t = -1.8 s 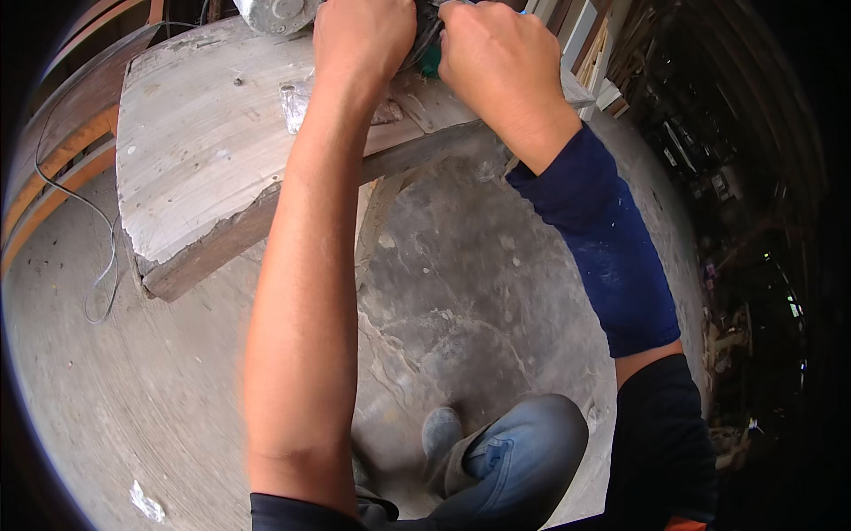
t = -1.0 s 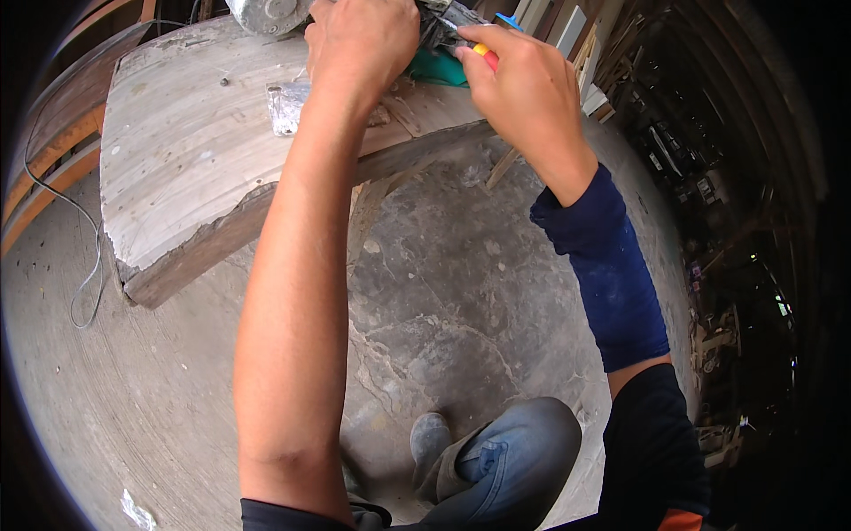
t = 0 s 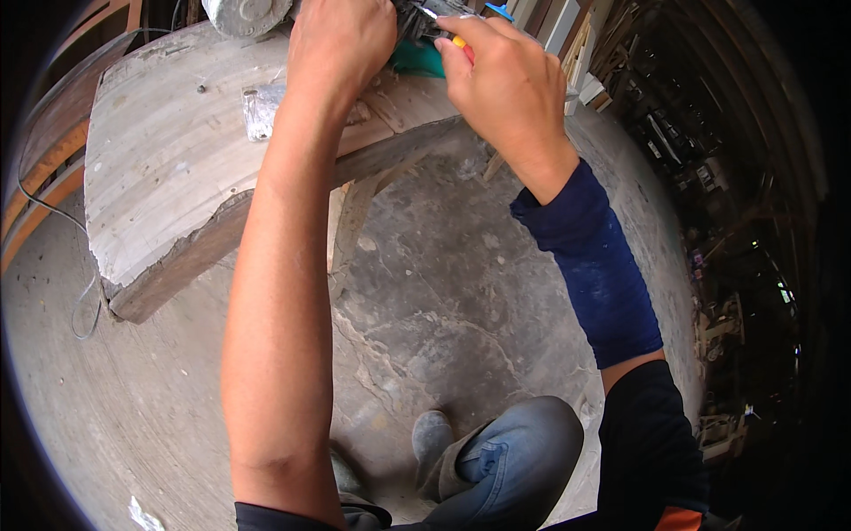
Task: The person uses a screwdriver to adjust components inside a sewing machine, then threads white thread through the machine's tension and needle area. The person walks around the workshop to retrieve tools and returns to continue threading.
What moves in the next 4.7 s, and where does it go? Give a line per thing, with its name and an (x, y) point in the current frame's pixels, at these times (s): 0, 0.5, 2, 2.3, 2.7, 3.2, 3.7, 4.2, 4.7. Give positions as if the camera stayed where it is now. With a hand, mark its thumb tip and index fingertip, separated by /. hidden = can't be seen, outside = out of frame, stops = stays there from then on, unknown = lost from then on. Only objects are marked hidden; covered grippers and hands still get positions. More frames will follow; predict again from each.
red and yellow screwdriver: (459, 41) (470, 16) (464, 40) (454, 17) (441, 91) (457, 40) (468, 44) (463, 48) (437, 16)
right hand: (447, 44)/(450, 27) (461, 11)/(455, 10) (455, 42)/(454, 22) (449, 17)/(454, 19) (430, 69)/(424, 73) (451, 43)/(449, 23) (449, 21)/(435, 32) (457, 50)/(453, 31) (452, 44)/(461, 35)

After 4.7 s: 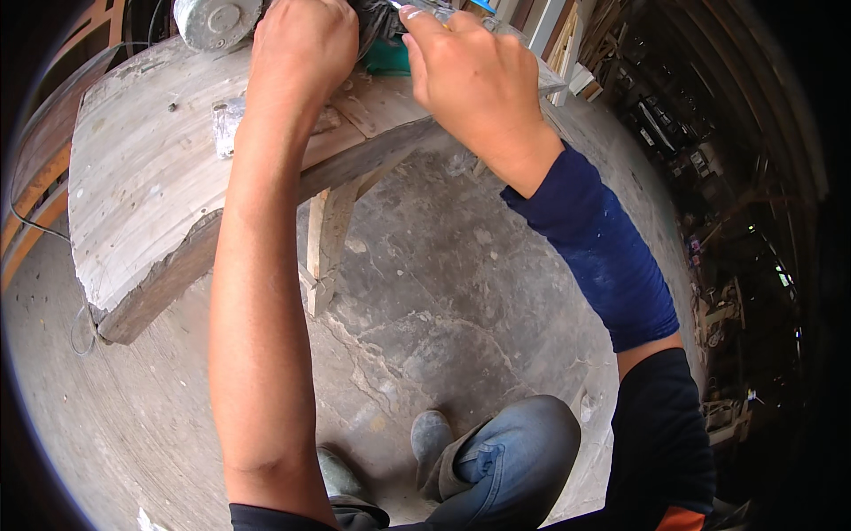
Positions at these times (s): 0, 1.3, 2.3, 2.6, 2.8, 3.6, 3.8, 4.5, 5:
red and yellow screwdriver: (404, 12) hidden (443, 38) (433, 36) (425, 30) (444, 65) (431, 85) (428, 79) (423, 70)
left hand: outside outside outside outside outside (365, 23)/(354, 27) (373, 16)/(358, 16) (356, 10)/(351, 10) (360, 11)/(351, 7)
right hand: (421, 39)/(430, 30) (415, 27)/(425, 34) (434, 33)/(420, 38) (425, 38)/(425, 23) (418, 27)/(416, 12) (427, 63)/(426, 48) (436, 58)/(429, 48) (430, 63)/(418, 53) (417, 63)/(411, 52)

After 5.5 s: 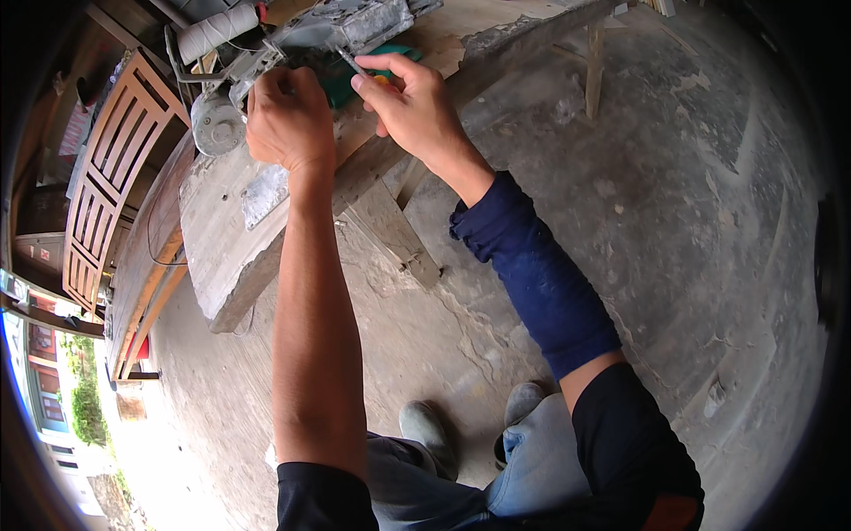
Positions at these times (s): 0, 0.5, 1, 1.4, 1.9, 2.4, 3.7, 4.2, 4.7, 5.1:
red and yellow screwdriver: (376, 81) (374, 81) (377, 96) (375, 94) (376, 82) (378, 91) (465, 27) stops
left hand: (293, 73)/(292, 76) (296, 75)/(286, 78) (289, 82)/(304, 92) (295, 64)/(300, 71) (293, 68)/(292, 72) (290, 61)/(300, 64) (129, 104)/(146, 111) (222, 21)/(217, 35) (260, 31)/(253, 58) (254, 41)/(256, 68)
right hand: (355, 86)/(359, 70) (354, 84)/(354, 71) (358, 80)/(359, 64) (356, 84)/(358, 69) (355, 85)/(358, 69) (361, 85)/(363, 70) (413, 43)/(421, 60) (311, 80)/(295, 158) (312, 87)/(304, 117) (314, 103)/(311, 121)

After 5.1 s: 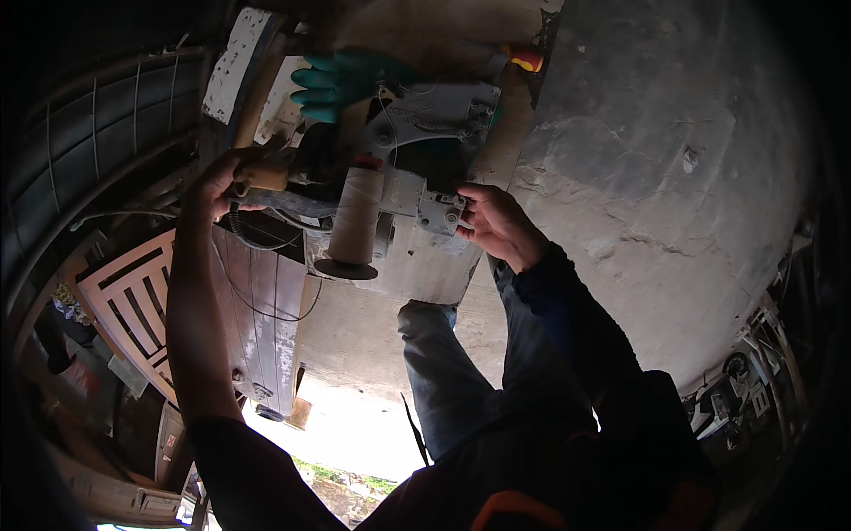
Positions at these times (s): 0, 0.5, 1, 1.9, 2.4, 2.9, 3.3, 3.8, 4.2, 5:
portable sewing machine with thread spool: (375, 170) (374, 170) (339, 203) (366, 176) (379, 168) (388, 161) (333, 204) (302, 205) (302, 205) hidden
left hand: (264, 147)/(268, 153) (266, 190)/(267, 166) (234, 187)/(217, 142) (219, 162)/(224, 147) (224, 148)/(224, 125) (219, 148)/(222, 129) (182, 202)/(176, 195) (370, 249)/(358, 244) (366, 253)/(362, 252) (523, 370)/(519, 355)
right hand: (459, 184)/(451, 187) (462, 226)/(461, 222) (452, 256)/(461, 240) (454, 237)/(448, 223) (415, 239)/(425, 246) (434, 237)/(430, 223) (448, 244)/(450, 234) (434, 293)/(438, 289) (445, 295)/(446, 293) (526, 391)/(526, 379)

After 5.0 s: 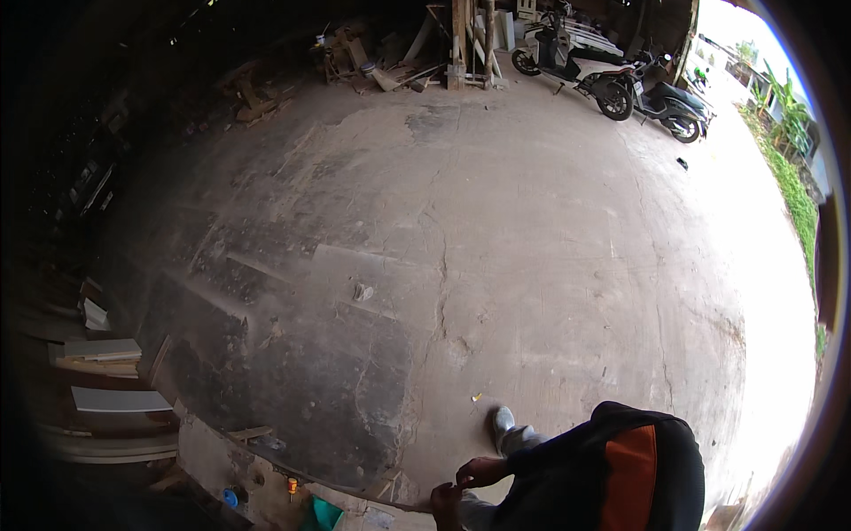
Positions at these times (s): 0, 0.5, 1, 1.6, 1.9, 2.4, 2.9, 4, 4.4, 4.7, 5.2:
small metal machine part: hidden (483, 341) (415, 199) hidden hidden hidden hidden hidden hidden hidden hidden
left hand: (459, 485)/(453, 485) (482, 342)/(478, 344) (423, 198)/(421, 202) (422, 173)/(419, 177) (429, 145)/(427, 149) (425, 94)/(424, 97) (410, 87)/(410, 90) (399, 67)/(399, 70) (404, 59)/(405, 62) stops
right hand: (462, 489)/(460, 486) (490, 345)/(487, 345) (560, 301)/(558, 307) (539, 203)/(542, 214) (523, 154)/(524, 163) (495, 121)/(497, 128) (472, 80)/(473, 85) (438, 7)/(438, 6) (437, 11)/(440, 12) (437, 1)/(437, 3) outside

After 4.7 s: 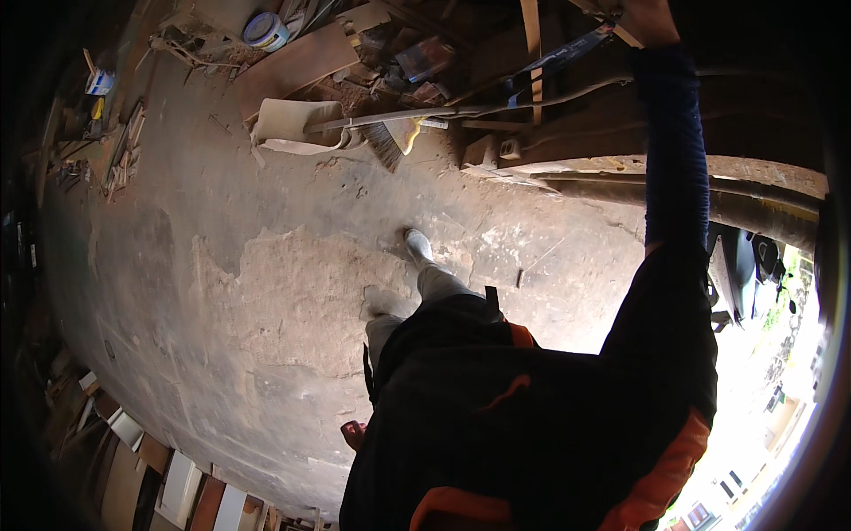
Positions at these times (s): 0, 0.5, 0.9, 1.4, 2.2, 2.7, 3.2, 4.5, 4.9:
padlock with keys and blue lanyard: (609, 21) outside (444, 151) (382, 266) (330, 406) (409, 500) (411, 530) outside outside
small metal machine part: hidden hidden hidden hidden hidden (449, 504) (473, 522) outside outside
left hand: (351, 413)/(354, 414) (347, 376)/(351, 379) (295, 304)/(295, 301) (332, 285)/(329, 279) (361, 428)/(357, 430) (448, 504)/(448, 502) (472, 523)/(472, 521) outside outside
right hand: outside outside (452, 171)/(426, 143) (401, 283)/(378, 270) (329, 403)/(330, 395) (407, 502)/(406, 495) outside/(412, 529) outside outside

